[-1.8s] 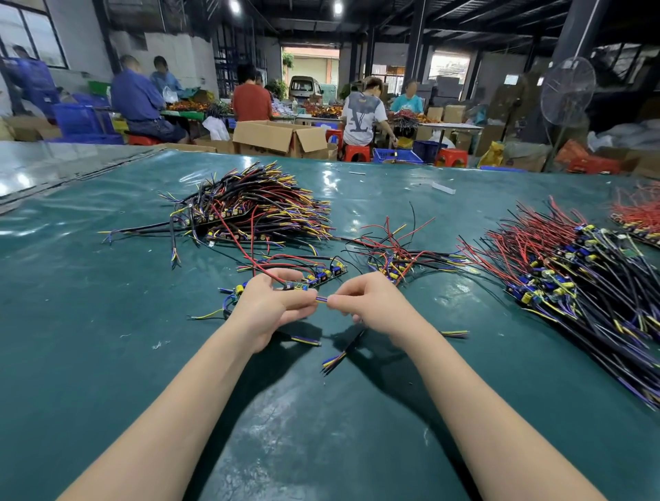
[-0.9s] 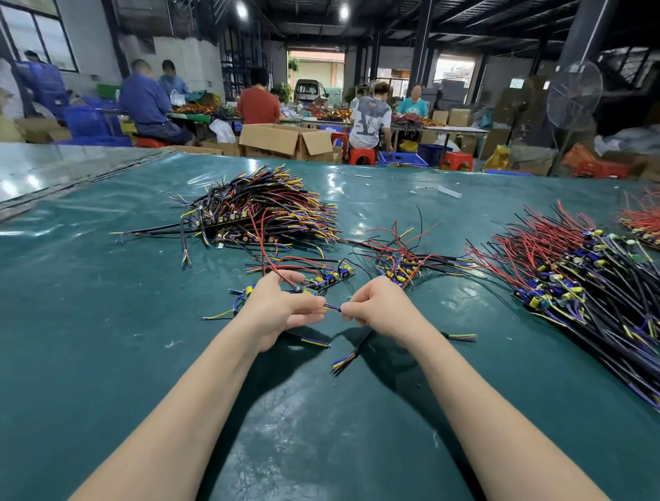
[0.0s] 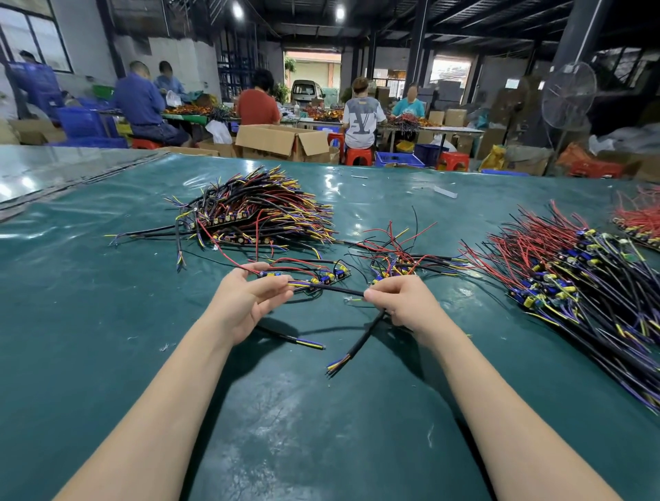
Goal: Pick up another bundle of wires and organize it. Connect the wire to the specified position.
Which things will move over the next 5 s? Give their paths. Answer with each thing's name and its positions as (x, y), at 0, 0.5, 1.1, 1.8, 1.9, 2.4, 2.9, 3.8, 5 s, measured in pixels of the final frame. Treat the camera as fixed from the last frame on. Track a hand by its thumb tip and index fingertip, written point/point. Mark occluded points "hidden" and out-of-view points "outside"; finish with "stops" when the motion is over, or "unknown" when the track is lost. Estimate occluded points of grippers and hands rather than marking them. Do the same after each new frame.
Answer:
small circuit board with red leads and black cable: (276, 278) (274, 276) (264, 268) (251, 273) (251, 273) (245, 271) (239, 271) (264, 272) (340, 301)
left hand: (285, 279)/(271, 264) (282, 278)/(272, 263) (271, 267)/(261, 255) (262, 271)/(253, 265) (261, 272)/(250, 266) (257, 269)/(238, 256) (257, 270)/(216, 241) (274, 273)/(276, 255) (339, 315)/(344, 312)
right hand: (361, 293)/(365, 300) (369, 299)/(373, 303) (370, 286)/(382, 294) (360, 296)/(362, 308) (355, 307)/(363, 317) (370, 298)/(360, 306) (359, 307)/(375, 315) (370, 271)/(368, 305) (343, 286)/(347, 284)

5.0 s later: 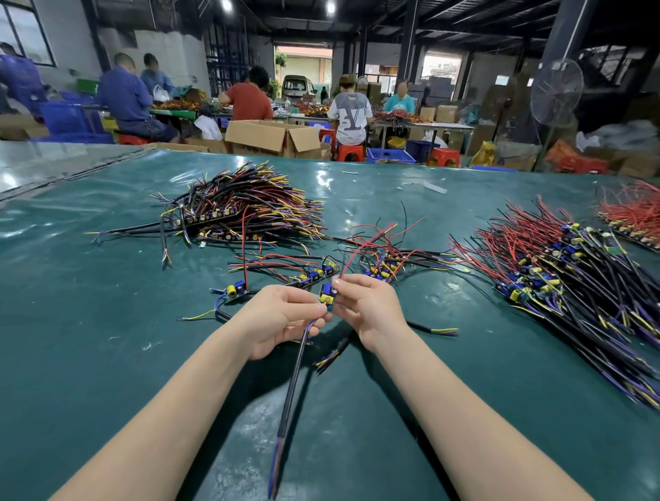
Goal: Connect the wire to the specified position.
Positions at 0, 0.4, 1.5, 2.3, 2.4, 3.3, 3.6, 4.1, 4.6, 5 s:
small circuit board with red leads and black cable: (327, 296) (332, 319) (271, 258) (213, 251) (219, 253) (328, 296) (333, 309) (332, 324) (302, 271) (317, 263)
left hand: (326, 311)/(331, 308) (319, 341)/(326, 337) (288, 267)/(281, 264) (235, 253)/(229, 254) (236, 256)/(228, 258) (327, 308)/(328, 312) (320, 334)/(323, 332) (313, 347)/(317, 339) (305, 289)/(304, 282) (324, 283)/(321, 276)
right hand: (329, 282)/(334, 280) (371, 270)/(383, 269) (299, 292)/(306, 311) (327, 310)/(335, 323) (332, 317)/(344, 327) (337, 278)/(335, 278) (351, 278)/(357, 278) (392, 262)/(400, 259) (385, 257)/(384, 258) (312, 260)/(320, 264)

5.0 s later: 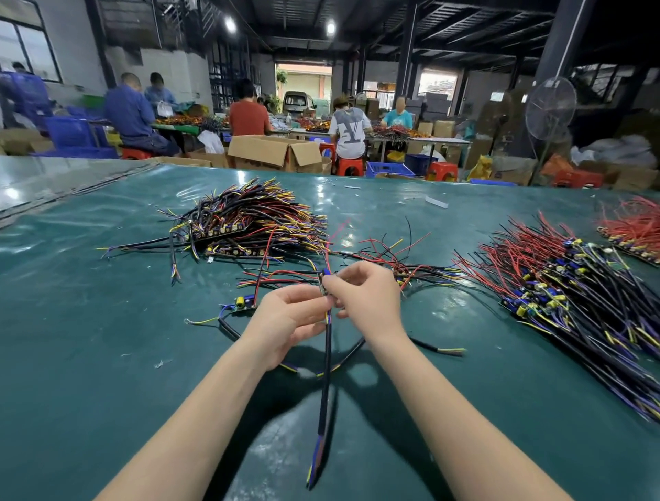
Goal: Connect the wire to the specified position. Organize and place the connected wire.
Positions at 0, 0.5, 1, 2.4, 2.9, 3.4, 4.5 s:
small circuit board with red leads and black cable: (327, 281) (481, 229) (523, 285) hidden hidden hidden hidden
strip of joined circuit boards with wires: (322, 290) (322, 290) (322, 290) (307, 304) (341, 313) (316, 301) (322, 291)
small circuit board with red leads and black cable: (243, 304) (243, 304) (243, 304) (243, 304) (243, 304) (263, 274) (331, 301)
left hand: (333, 300)/(331, 294) (311, 271)/(324, 284) (311, 308)/(318, 316) (295, 303)/(285, 297) (305, 298)/(288, 274) (260, 277)/(253, 258) (334, 312)/(340, 304)
right hand: (322, 278)/(330, 281) (488, 222)/(489, 227) (475, 280)/(475, 262) (337, 312)/(327, 308) (346, 303)/(342, 298) (322, 309)/(317, 294) (338, 293)/(338, 294)

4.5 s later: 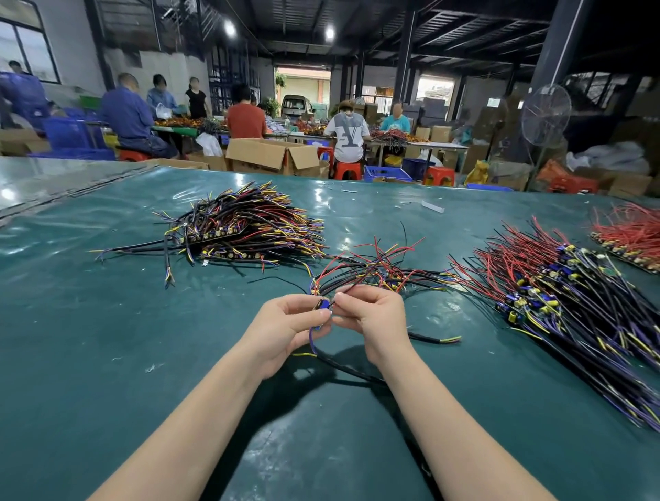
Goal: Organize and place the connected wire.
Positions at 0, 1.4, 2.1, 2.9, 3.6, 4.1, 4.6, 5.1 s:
small circuit board with red leads and black cable: (322, 307) (310, 341) (303, 353) (302, 341) (310, 349) (289, 337) (307, 341) (298, 348)
left hand: (328, 316)/(334, 308) (321, 330)/(310, 331) (326, 344)/(311, 341) (322, 323)/(319, 328) (329, 331)/(329, 339) (298, 321)/(299, 329) (308, 327)/(304, 335) (312, 329)/(310, 335)
right hand: (333, 298)/(332, 298) (373, 283)/(377, 285) (382, 281)/(388, 283) (320, 310)/(325, 310) (362, 288)/(376, 288) (432, 275)/(432, 284) (351, 290)/(358, 290) (351, 290)/(359, 294)

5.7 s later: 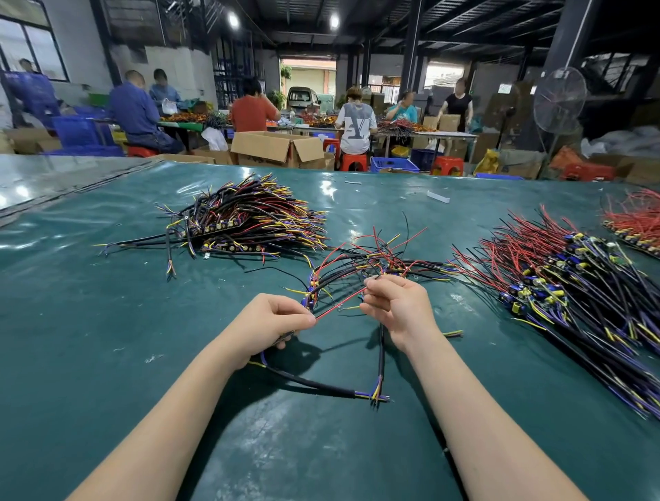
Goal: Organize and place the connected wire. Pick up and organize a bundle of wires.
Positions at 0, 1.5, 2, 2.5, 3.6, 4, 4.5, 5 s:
small circuit board with red leads and black cable: (280, 336) (234, 333) (229, 340) (230, 345) (267, 335) (272, 338) (282, 339) (273, 282)
left hand: (314, 322)/(312, 327) (282, 330)/(267, 334) (270, 346)/(260, 350) (269, 352)/(261, 358) (308, 326)/(300, 329) (309, 330)/(300, 335) (306, 335)/(315, 325) (274, 267)/(265, 266)
right hand: (363, 283)/(367, 285) (347, 313)/(352, 326) (349, 346)/(370, 346) (365, 350)/(370, 355) (346, 285)/(347, 288) (370, 277)/(368, 282) (356, 279)/(354, 296) (304, 300)/(305, 319)

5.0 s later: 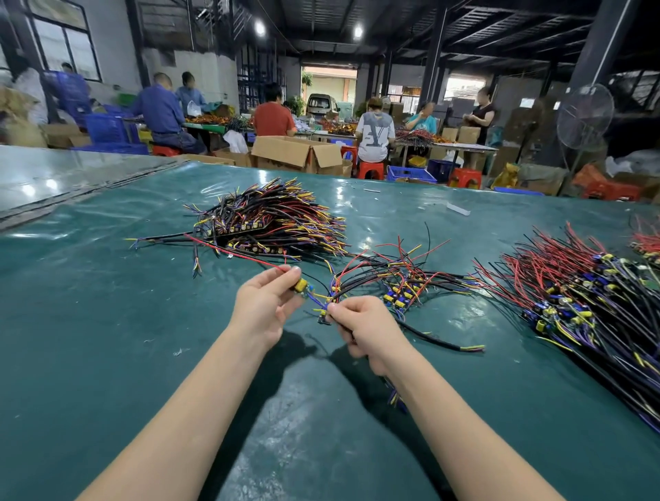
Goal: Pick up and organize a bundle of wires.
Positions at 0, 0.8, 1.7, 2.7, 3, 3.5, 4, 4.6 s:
small circuit board with red leads and black cable: (298, 285) (301, 296) (315, 282) (343, 276) (326, 284) (312, 305) (319, 299) (314, 311)
left hand: (300, 271)/(292, 269) (305, 277)/(300, 288) (323, 293)/(321, 285) (344, 297)/(338, 296) (336, 311)/(337, 292) (322, 294)/(326, 300) (333, 310)/(333, 298) (326, 325)/(325, 309)
right hand: (327, 305)/(329, 324) (320, 320)/(316, 318) (324, 318)/(325, 321) (332, 317)/(343, 316) (328, 328)/(342, 326) (334, 320)/(345, 321) (340, 315)/(353, 316) (327, 314)/(344, 321)

